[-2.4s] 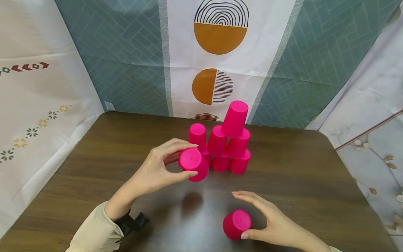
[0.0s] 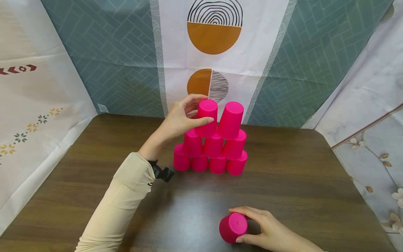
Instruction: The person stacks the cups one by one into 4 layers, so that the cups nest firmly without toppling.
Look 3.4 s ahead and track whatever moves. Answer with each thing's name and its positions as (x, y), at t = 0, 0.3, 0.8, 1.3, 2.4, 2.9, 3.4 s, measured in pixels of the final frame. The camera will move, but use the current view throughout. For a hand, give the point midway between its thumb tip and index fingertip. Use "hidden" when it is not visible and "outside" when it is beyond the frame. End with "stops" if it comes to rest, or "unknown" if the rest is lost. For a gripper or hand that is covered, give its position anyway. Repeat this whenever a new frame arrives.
pink plastic cup: (233, 228) (233, 228) (237, 221) (248, 192) (259, 102) (239, 79) (223, 84)
left hand: (207, 109) (208, 110) (207, 112) (198, 123) (191, 135) stops

